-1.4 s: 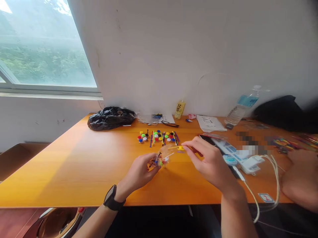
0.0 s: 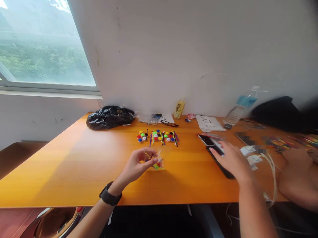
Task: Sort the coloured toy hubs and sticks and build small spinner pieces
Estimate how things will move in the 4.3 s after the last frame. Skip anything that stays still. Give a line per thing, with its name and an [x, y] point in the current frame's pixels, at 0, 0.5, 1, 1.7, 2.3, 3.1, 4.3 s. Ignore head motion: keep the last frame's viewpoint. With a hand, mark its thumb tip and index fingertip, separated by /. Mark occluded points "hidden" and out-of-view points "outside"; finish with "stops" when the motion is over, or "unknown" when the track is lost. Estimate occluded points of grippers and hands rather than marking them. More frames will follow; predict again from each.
clear plastic bag of coloured toy pieces: [156, 161] [157, 162] [158, 163] [160, 163] [160, 163] [159, 169] [153, 166]
left hand: [160, 158]/[158, 155] [163, 161]/[163, 161] [164, 163]/[165, 164] [165, 164]/[166, 163] [165, 163]/[166, 163] [162, 160]/[162, 154] [152, 152]/[149, 153]
right hand: [210, 147]/[214, 143] [215, 158]/[223, 155] [213, 157]/[221, 153] [221, 159]/[220, 155] [223, 159]/[219, 153] [165, 154]/[163, 138] [164, 151]/[160, 150]

